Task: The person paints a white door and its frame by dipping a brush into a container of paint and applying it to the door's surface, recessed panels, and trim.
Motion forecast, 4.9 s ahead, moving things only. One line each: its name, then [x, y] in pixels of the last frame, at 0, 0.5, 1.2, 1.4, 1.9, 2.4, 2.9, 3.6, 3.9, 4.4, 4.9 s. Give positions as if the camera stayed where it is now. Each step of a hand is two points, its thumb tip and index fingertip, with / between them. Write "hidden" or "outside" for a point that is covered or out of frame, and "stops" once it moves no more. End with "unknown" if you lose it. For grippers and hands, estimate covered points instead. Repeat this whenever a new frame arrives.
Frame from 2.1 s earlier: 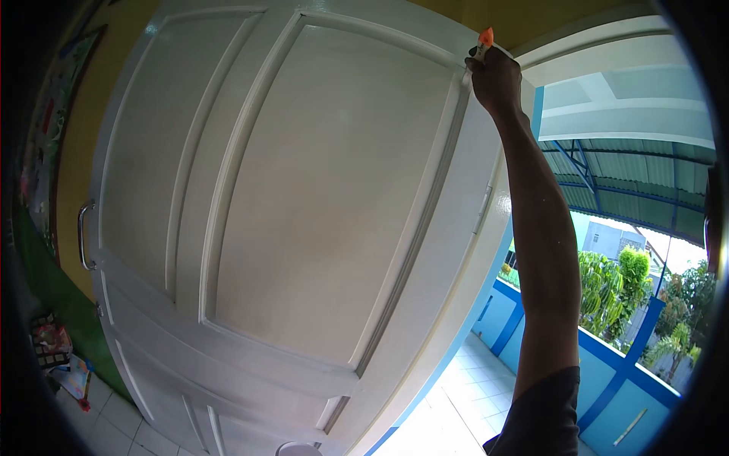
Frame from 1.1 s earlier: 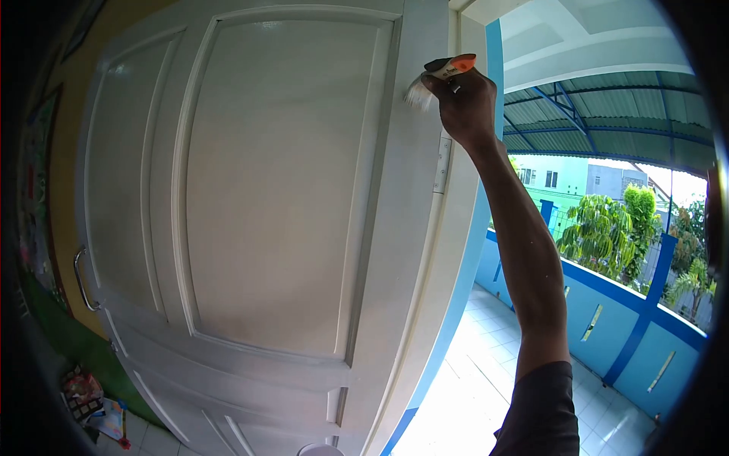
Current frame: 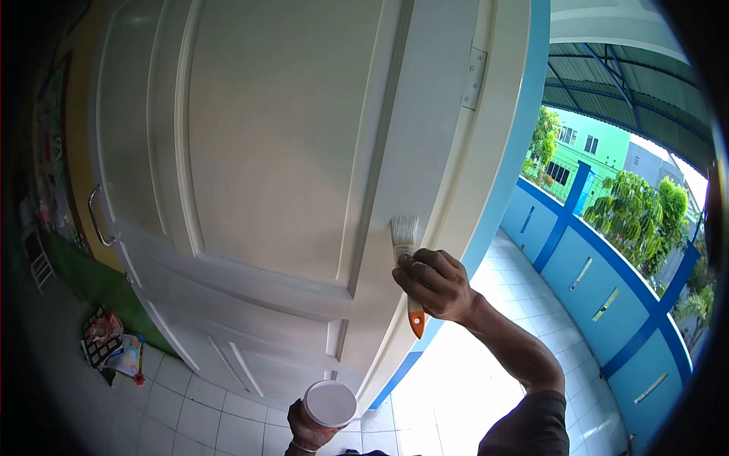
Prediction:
paintbrush with orange-tipped handle: [409, 274] [378, 383] [343, 408] [348, 407] [430, 347] [451, 257] [409, 308] [400, 274] [369, 324] [401, 205] [394, 221]
small round container of white paint: [328, 407] [335, 404] [327, 412] [327, 411] [324, 410] [326, 407] [328, 404] [320, 404] [324, 407] [322, 407] [312, 406]
left hand: [297, 399]/[327, 388] [304, 391]/[328, 385] [291, 398]/[323, 393] [290, 398]/[322, 392] [288, 396]/[322, 389] [289, 396]/[320, 387] [292, 395]/[321, 385] [282, 397]/[313, 384] [286, 400]/[316, 388] [284, 401]/[314, 387] [275, 399]/[308, 386]
right hand: [402, 280]/[399, 274] [366, 393]/[365, 380] [336, 418]/[335, 407] [336, 420]/[336, 409] [429, 348]/[432, 338] [432, 245]/[434, 240] [398, 309]/[393, 302] [390, 276]/[382, 271] [371, 328]/[356, 325] [385, 189]/[374, 182] [375, 220]/[371, 209]

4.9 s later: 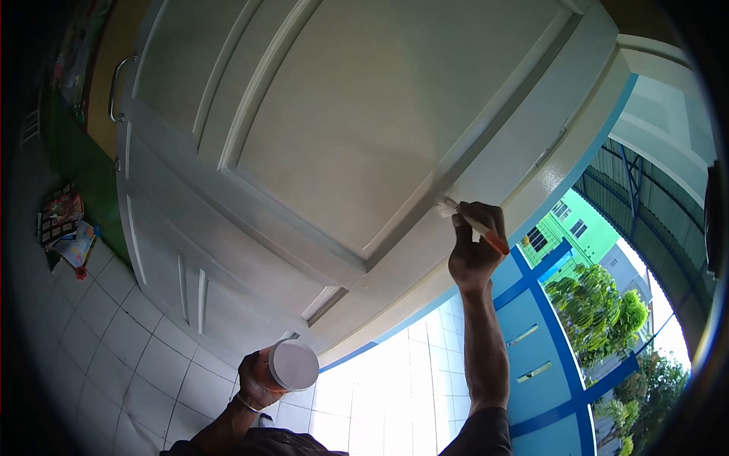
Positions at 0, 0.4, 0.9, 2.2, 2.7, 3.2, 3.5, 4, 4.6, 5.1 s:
paintbrush with orange-tipped handle: [473, 223] [348, 323] [445, 290] [341, 375] [376, 375] [293, 381] [279, 376] [325, 362] [336, 336] [334, 334]
small round container of white paint: [290, 366] [277, 368] [260, 371] [294, 392] [307, 386] [279, 374] [262, 369] [255, 346] [229, 304] [202, 270]
left hand: [255, 349]/[290, 344] [243, 350]/[274, 349] [230, 354]/[260, 355] [262, 384]/[289, 378] [278, 371]/[299, 368] [271, 366]/[286, 363] [272, 393]/[271, 359] [259, 367]/[265, 340] [223, 329]/[240, 314] [192, 287]/[212, 284]
right hand: [453, 216]/[461, 206] [348, 331]/[339, 320] [431, 283]/[441, 273] [340, 376]/[336, 371] [367, 383]/[367, 376] [287, 386]/[287, 377] [265, 382]/[275, 375] [327, 357]/[325, 360] [340, 335]/[342, 336] [337, 323]/[338, 329]

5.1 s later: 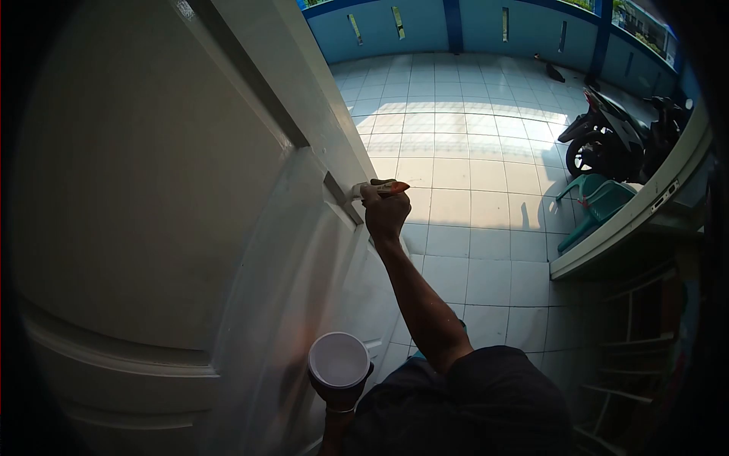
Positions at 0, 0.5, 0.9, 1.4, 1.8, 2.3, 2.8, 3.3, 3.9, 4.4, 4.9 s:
paintbrush with orange-tipped handle: [378, 189] [400, 224] [383, 174] [408, 225] [386, 148] [406, 225] [400, 177] [390, 218] [394, 229] [385, 192] [386, 206]
small round container of white paint: [338, 361] [336, 359] [347, 339] [346, 333] [347, 329] [356, 319] [357, 322] [349, 336] [334, 362] [336, 360] [338, 355]
left hand: [365, 366]/[349, 344] [361, 360]/[348, 340] [363, 337]/[355, 317] [383, 335]/[354, 311] [385, 331]/[351, 308] [396, 323]/[364, 298] [392, 325]/[363, 302] [370, 333]/[361, 319] [355, 361]/[344, 343] [360, 360]/[347, 341] [367, 358]/[351, 337]
right hand: [366, 187]/[371, 186] [398, 220]/[400, 219] [369, 167]/[373, 167] [404, 220]/[407, 221] [384, 142]/[381, 140] [404, 220]/[405, 219] [401, 172]/[399, 169] [382, 215]/[386, 211] [391, 223]/[393, 221] [380, 187]/[383, 181] [375, 203]/[380, 199]

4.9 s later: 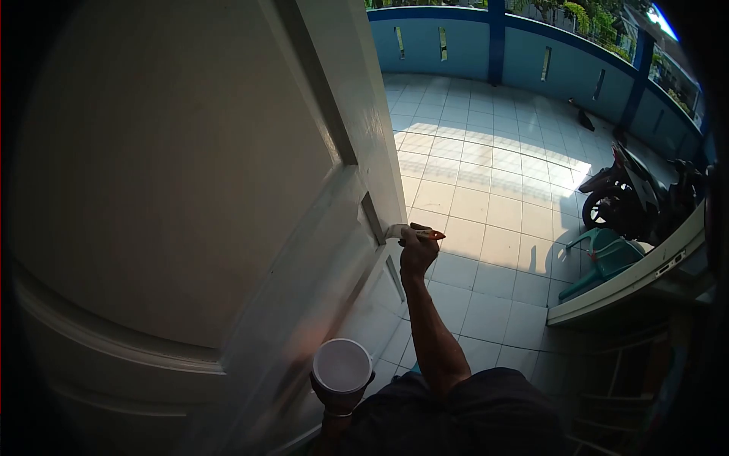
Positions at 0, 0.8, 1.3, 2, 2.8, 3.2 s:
paintbrush with orange-tipped handle: [415, 234] [408, 249] [411, 245] [460, 279] [476, 294] [431, 200]
small round container of white paint: [342, 367] [333, 387] [348, 385] [426, 314] [462, 313] [426, 306]
left hand: [370, 374]/[357, 352] [361, 401]/[343, 378] [363, 393]/[335, 377] [440, 317]/[407, 312] [462, 329]/[440, 298] [391, 333]/[405, 295]
right hand: [406, 229]/[410, 226] [401, 244]/[408, 239] [413, 245]/[415, 230] [459, 299]/[446, 295] [490, 305]/[474, 301] [431, 183]/[422, 191]

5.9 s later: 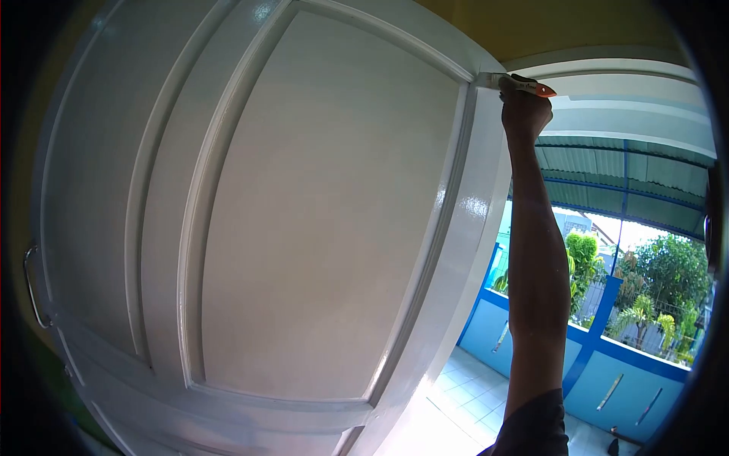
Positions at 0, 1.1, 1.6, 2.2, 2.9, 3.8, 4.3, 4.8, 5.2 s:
paintbrush with orange-tipped handle: hidden hidden hidden [463, 203] [455, 286] [442, 344] [479, 142] [487, 124] [434, 365]

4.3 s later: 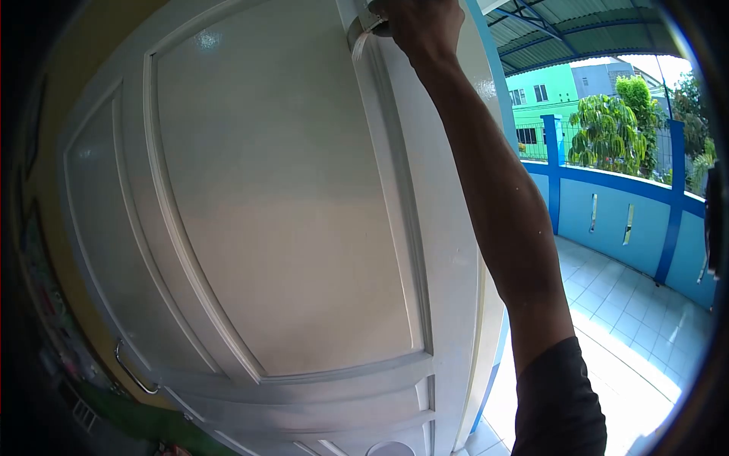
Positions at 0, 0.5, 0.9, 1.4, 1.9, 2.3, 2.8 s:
paintbrush with orange-tipped handle: [369, 23] [358, 1] [448, 308] [444, 343] [409, 321] [406, 350] [403, 366]
small round container of white paint: [390, 450] [391, 452] outside outside outside outside outside
left hand: outside/[382, 455] outside outside/[399, 455] outside/[399, 455] outside/[367, 450] [322, 451]/[355, 449] [311, 451]/[340, 450]
right hand: outside/[385, 5] outside [435, 303]/[442, 301] [434, 347]/[433, 344] [409, 325]/[398, 314] [399, 349]/[397, 346] [398, 352]/[397, 353]

